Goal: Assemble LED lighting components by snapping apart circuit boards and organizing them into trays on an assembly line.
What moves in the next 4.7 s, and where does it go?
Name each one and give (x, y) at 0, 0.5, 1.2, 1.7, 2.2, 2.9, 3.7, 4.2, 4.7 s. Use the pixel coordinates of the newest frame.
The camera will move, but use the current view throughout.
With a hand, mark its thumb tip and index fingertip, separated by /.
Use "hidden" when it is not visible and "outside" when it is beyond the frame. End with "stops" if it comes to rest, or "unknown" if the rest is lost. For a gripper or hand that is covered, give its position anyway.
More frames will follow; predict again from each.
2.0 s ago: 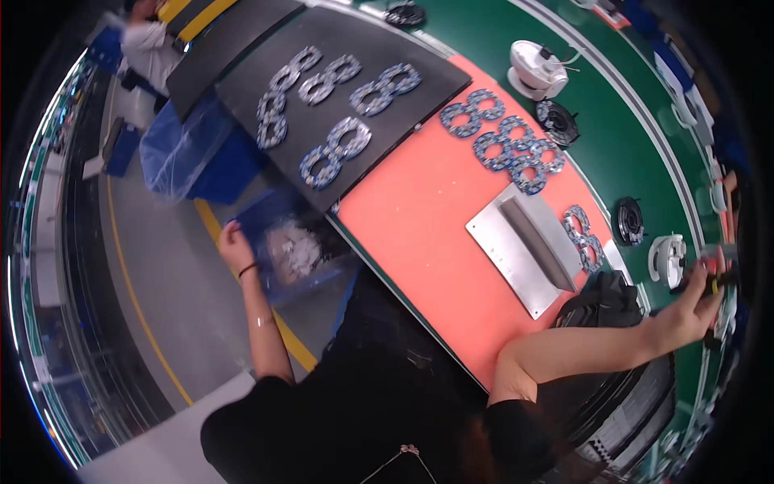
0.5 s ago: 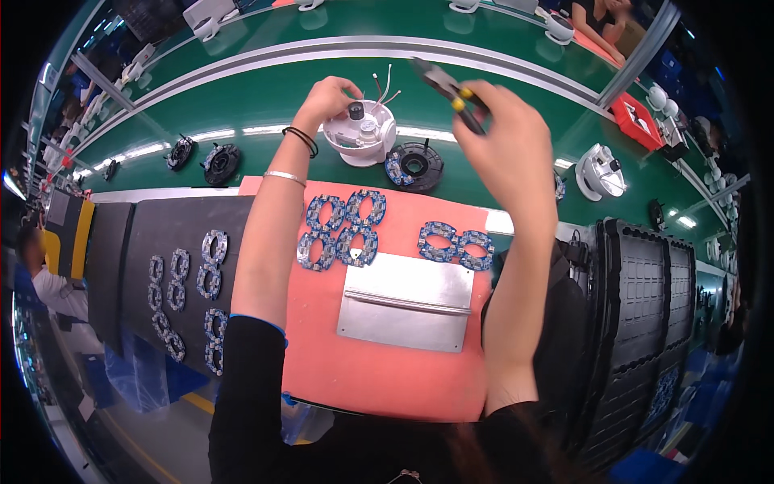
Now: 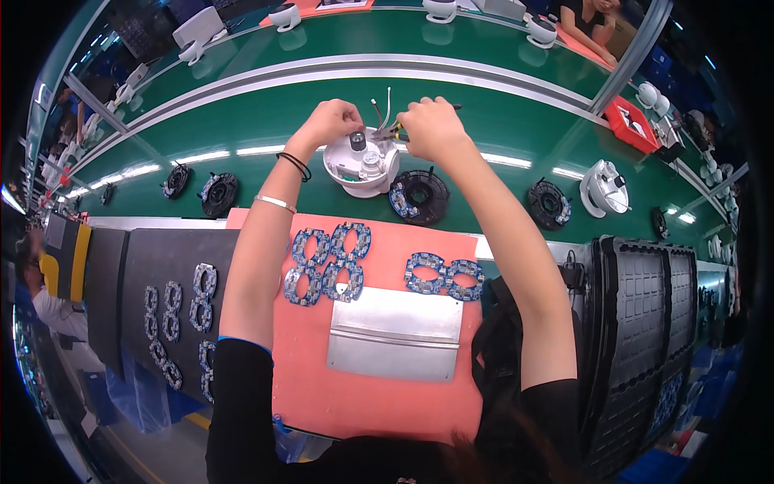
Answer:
black and yellow cutting pliers: (397, 131) (403, 128) (428, 132) (447, 108) (461, 220) (678, 343) hidden hidden hidden
blue figure-eight circuit board: (444, 276) (444, 276) (444, 276) (444, 276) (444, 276) (444, 276) (465, 264) (204, 236) (179, 248)
left hand: (360, 126)/(356, 124) (379, 122)/(357, 118) (409, 113)/(392, 112) (352, 384)/(340, 380) (292, 394)/(292, 397) (344, 477)/(337, 474) (448, 276)/(444, 250) (228, 253)/(211, 221) (178, 239)/(175, 247)
right hand: (417, 139)/(414, 130) (421, 126)/(422, 123) (447, 132)/(446, 132) (472, 131)/(474, 117) (498, 229)/(496, 206) (671, 345)/(676, 342) (670, 357)/(675, 354) (669, 370)/(676, 348) (681, 362)/(686, 367)

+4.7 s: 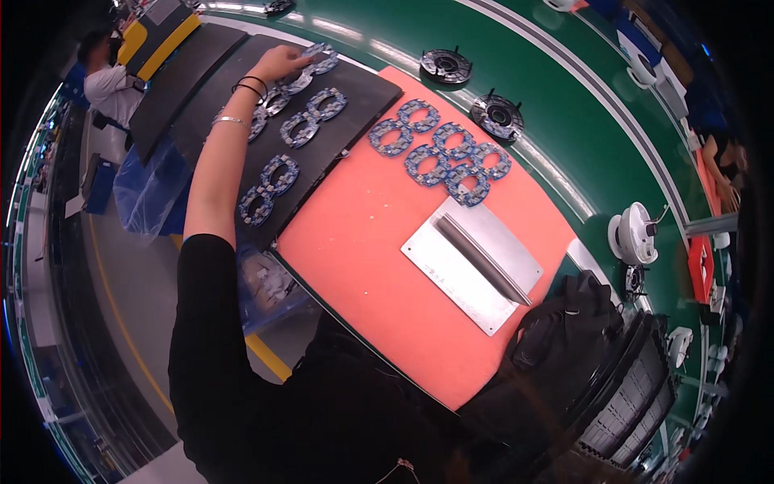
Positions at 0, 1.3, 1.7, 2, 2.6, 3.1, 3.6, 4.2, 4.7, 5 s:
black and yellow cutting pliers: hidden (595, 155) (652, 212) (658, 223) (642, 466) (610, 460) (615, 461) hidden hidden outside
blue six-ring circuit board panel: hidden (475, 166) (358, 208) (350, 236) (376, 258) (389, 272) (384, 270) (380, 260) (370, 291) (370, 291)
large black plastic tray: (631, 405) (631, 405) (631, 405) (631, 405) (631, 405) (609, 457) (617, 459) hidden outside outside
left hand: (310, 61)/(299, 67) (384, 141)/(426, 125) (317, 179)/(334, 181) (322, 203)/(323, 194) (353, 188)/(366, 178) (389, 195)/(401, 188) (413, 201)/(425, 198) (406, 194)/(419, 190) (429, 218)/(444, 217) (442, 300)/(466, 295)
right hand: (599, 481)/outside (566, 183)/(571, 104) (615, 200)/(651, 147) (645, 216)/(673, 169) (640, 461)/(642, 464) (612, 456)/(604, 464) (612, 460)/(610, 463) unknown

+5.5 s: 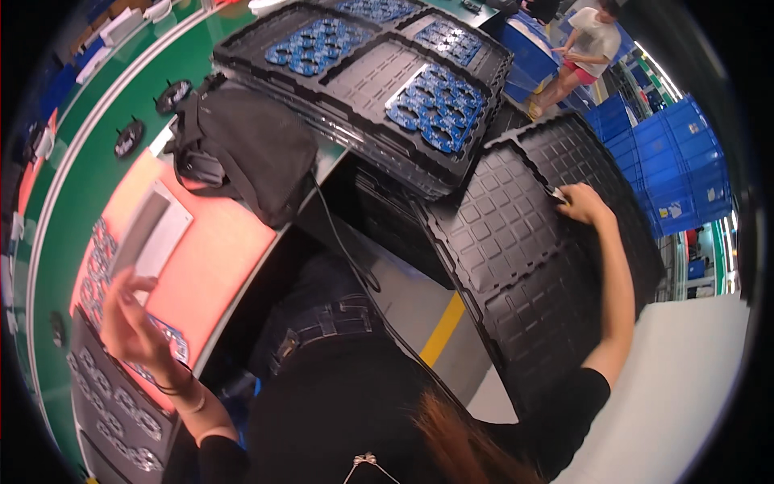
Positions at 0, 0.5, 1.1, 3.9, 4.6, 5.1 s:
black and yellow cutting pliers: (559, 196) (507, 148) hidden (101, 17) (131, 70) (117, 83)
large black plastic tray: (556, 248) (514, 214) (508, 195) hidden hidden hidden
left hand: (123, 289)/(127, 266) (174, 279)/(178, 258) (138, 340)/(144, 320) (131, 306)/(122, 301) (211, 464)/(206, 470) (124, 322)/(120, 324)
right hand: (563, 209)/(567, 201) (505, 160)/(509, 150) (488, 138)/(490, 126) unknown

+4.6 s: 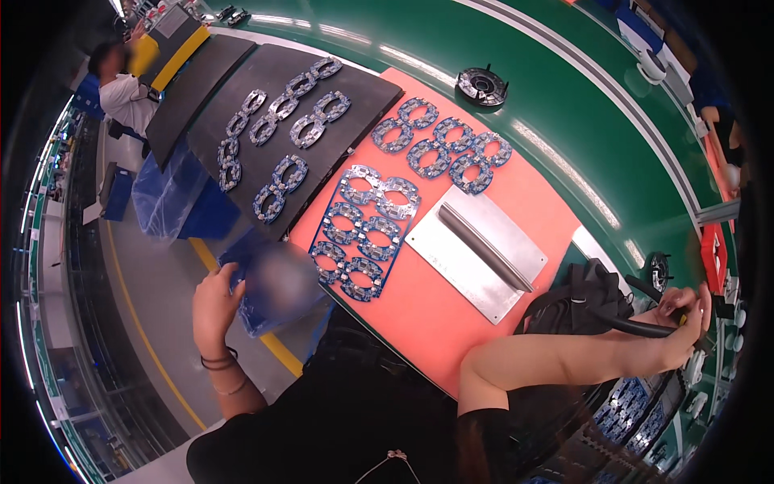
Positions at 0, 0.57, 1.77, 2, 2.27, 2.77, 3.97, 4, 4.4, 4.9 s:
black and yellow cutting pliers: (668, 317) (660, 325) (669, 266) (672, 263) (673, 266) (675, 295) (658, 237) (658, 237) (661, 268) (662, 303)
left hand: (241, 281)/(233, 270) (396, 187)/(392, 181) (404, 201)/(407, 194) (404, 194)/(405, 188) (393, 181)/(393, 176) (337, 166)/(358, 155) (391, 195)/(386, 190) (388, 193)/(383, 189) (373, 190)/(370, 184) (370, 170)/(367, 178)
right hand: (700, 312)/(705, 284) (685, 303)/(692, 293) (671, 247)/(686, 256) (673, 247)/(688, 256) (673, 250)/(689, 257) (679, 268)/(691, 273) (654, 223)/(677, 226) (655, 221)/(677, 225) (659, 227)/(672, 234) (691, 274)/(692, 258)

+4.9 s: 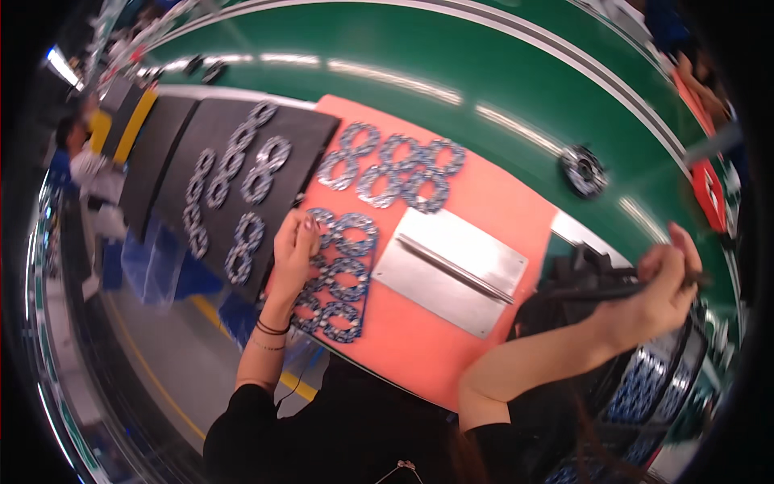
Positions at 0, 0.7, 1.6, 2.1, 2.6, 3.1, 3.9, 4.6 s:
left hand: (312, 220)/(312, 228) (334, 231)/(332, 223) (328, 240)/(328, 234) (328, 235)/(326, 229) (328, 236)/(326, 229) (324, 234)/(323, 230) (335, 242)/(326, 233) (338, 237)/(330, 229)

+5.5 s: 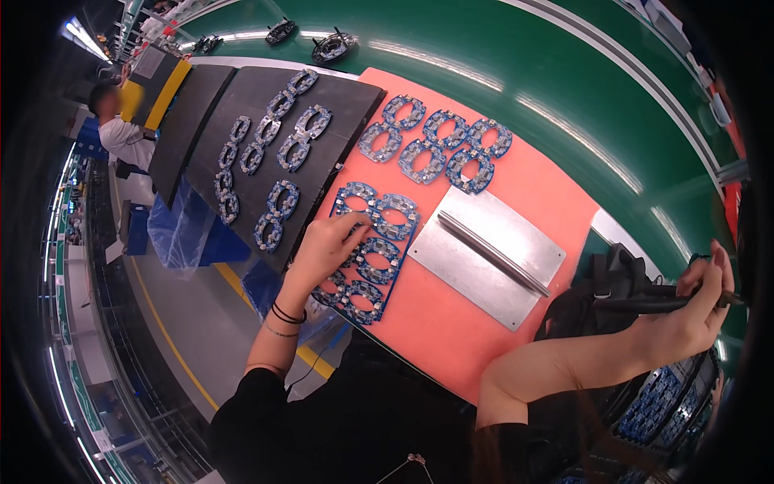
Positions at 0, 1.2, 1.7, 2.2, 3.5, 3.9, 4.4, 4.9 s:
black and yellow cutting pliers: (685, 300) (690, 286) (676, 277) (682, 241) (633, 236) (681, 266) (643, 211) (635, 193)
left hand: (366, 229)/(366, 222) (246, 291)/(247, 288) (246, 274)/(243, 276) (365, 200)/(363, 195) (340, 216)/(344, 211) (359, 210)/(358, 205) (363, 209)/(362, 203) (363, 205)/(361, 200)
right hand: (716, 263)/(718, 240) (717, 245)/(717, 229) (700, 231)/(700, 208) (686, 202)/(679, 198) (687, 194)/(678, 189) (711, 242)/(705, 226) (674, 220)/(660, 188) (660, 193)/(648, 168)

